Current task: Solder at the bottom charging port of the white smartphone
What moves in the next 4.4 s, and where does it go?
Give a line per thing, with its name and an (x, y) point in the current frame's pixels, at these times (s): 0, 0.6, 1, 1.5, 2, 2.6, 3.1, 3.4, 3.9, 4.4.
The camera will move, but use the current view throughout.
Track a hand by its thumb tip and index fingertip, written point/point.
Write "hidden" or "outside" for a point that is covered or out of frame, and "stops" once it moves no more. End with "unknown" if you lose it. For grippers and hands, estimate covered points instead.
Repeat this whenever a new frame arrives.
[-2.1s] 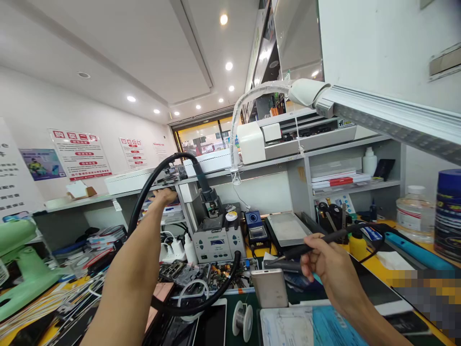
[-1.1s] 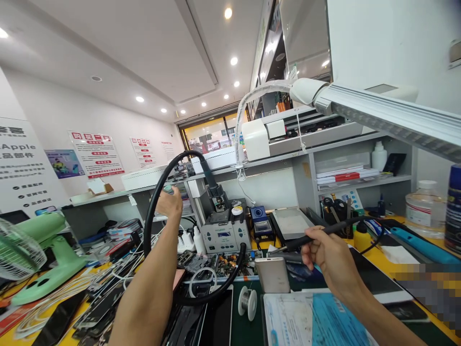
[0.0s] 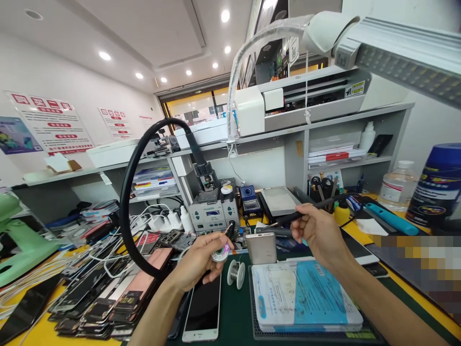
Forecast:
black soldering iron: (301, 213) (294, 212) (294, 210) (293, 211) (292, 210) (293, 213) (295, 212) (293, 212) (295, 214) (296, 217)
small green spool of copper desoldering braid: (220, 253) (222, 257) (223, 256) (225, 254) (229, 251) stops
left hand: (228, 237)/(230, 248) (233, 242)/(235, 254) (235, 238)/(243, 248) (238, 235)/(237, 247) (238, 231)/(241, 249) stops
right hand: (295, 205)/(300, 216) (289, 204)/(294, 212) (288, 203)/(289, 210) (290, 205)/(291, 210) (288, 204)/(292, 209) (289, 208)/(290, 210) (289, 208)/(289, 211) (288, 205)/(285, 209) (290, 210)/(290, 211) (292, 215)/(289, 215)

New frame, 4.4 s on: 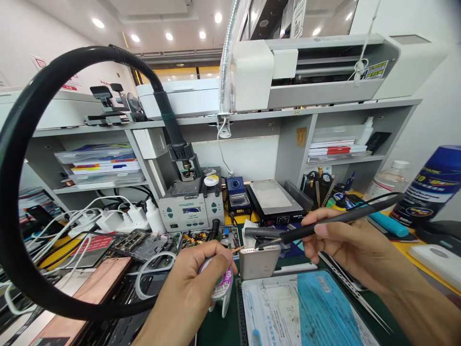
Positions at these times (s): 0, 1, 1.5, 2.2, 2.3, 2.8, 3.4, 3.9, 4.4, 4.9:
small green spool of copper desoldering braid: (218, 280) (219, 281) (220, 281) (228, 283) (228, 283) (230, 281) stops
left hand: (236, 246)/(232, 278) (237, 248)/(232, 282) (235, 247)/(233, 281) (244, 251)/(240, 286) (245, 252)/(242, 285) (246, 250)/(241, 283) (245, 248)/(241, 283) (246, 250)/(241, 285) (246, 251)/(242, 287) (243, 252)/(240, 285)

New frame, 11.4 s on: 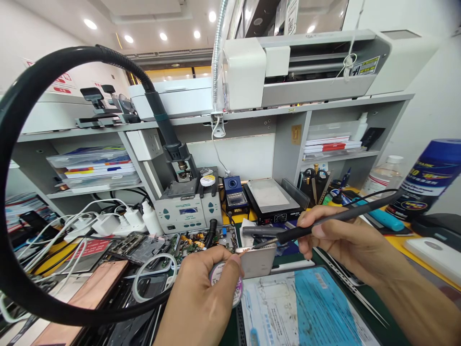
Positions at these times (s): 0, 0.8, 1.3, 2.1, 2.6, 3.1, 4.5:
black soldering iron: (316, 227) (315, 226) (315, 227) (317, 226) (318, 226) (318, 225) (314, 217)
small green spool of copper desoldering braid: (227, 285) (227, 285) (227, 284) (226, 284) (227, 283) (227, 283) (207, 264)
left hand: (241, 252)/(242, 289) (242, 256)/(242, 289) (243, 255)/(241, 289) (240, 252)/(239, 287) (239, 252)/(238, 287) (239, 253)/(236, 287) (223, 248)/(224, 262)
right hand: (309, 229)/(304, 225) (309, 228)/(305, 224) (309, 229)/(305, 225) (312, 228)/(306, 225) (312, 228)/(307, 224) (313, 226)/(306, 222) (310, 212)/(301, 215)

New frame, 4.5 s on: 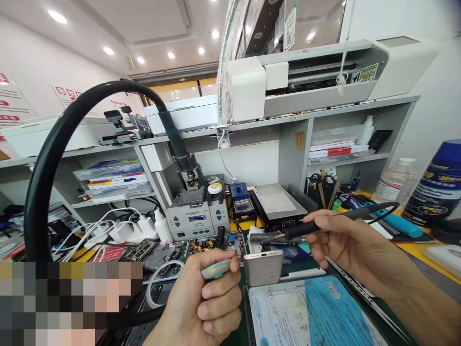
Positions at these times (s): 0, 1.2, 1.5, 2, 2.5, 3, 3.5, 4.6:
black soldering iron: (318, 224) (318, 221) (321, 222) (324, 224) (322, 227) (317, 227) (309, 210) (285, 201)
small green spool of copper desoldering braid: (217, 269) (204, 277) (216, 280) (225, 282) (224, 283) (223, 283) (215, 268) (219, 257)
left hand: (232, 254)/(233, 268) (225, 261)/(224, 263) (209, 278)/(234, 260) (220, 282)/(242, 257) (220, 284)/(240, 261) (223, 286)/(241, 263) (236, 247)/(236, 262) (247, 245)/(239, 265)
right hand: (314, 219)/(306, 222) (311, 213)/(308, 222) (313, 214)/(310, 222) (312, 216)/(310, 225) (311, 220)/(309, 228) (308, 216)/(310, 226) (302, 199)/(308, 216) (272, 196)/(283, 205)

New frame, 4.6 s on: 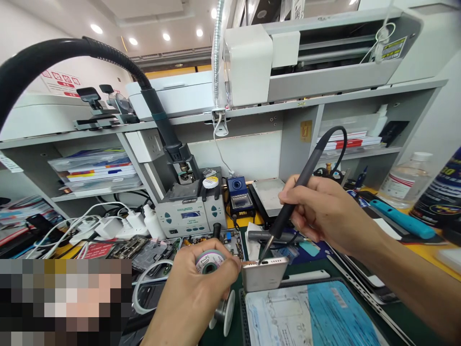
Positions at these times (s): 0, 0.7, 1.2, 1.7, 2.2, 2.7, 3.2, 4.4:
black soldering iron: (292, 200) (295, 200) (341, 226) (343, 242) (343, 242) (343, 244) (343, 244) (346, 242)
small green spool of copper desoldering braid: (211, 267) (211, 269) (207, 277) (209, 279) stops
left hand: (245, 253)/(235, 277) (245, 253)/(234, 278) (237, 256)/(233, 286) unknown
right hand: (276, 194)/(290, 205) (281, 191)/(291, 204) (325, 215)/(327, 232) (327, 228)/(324, 242) (325, 230)/(322, 247) (323, 228)/(321, 249) (323, 228)/(322, 250) (320, 225)/(324, 248)

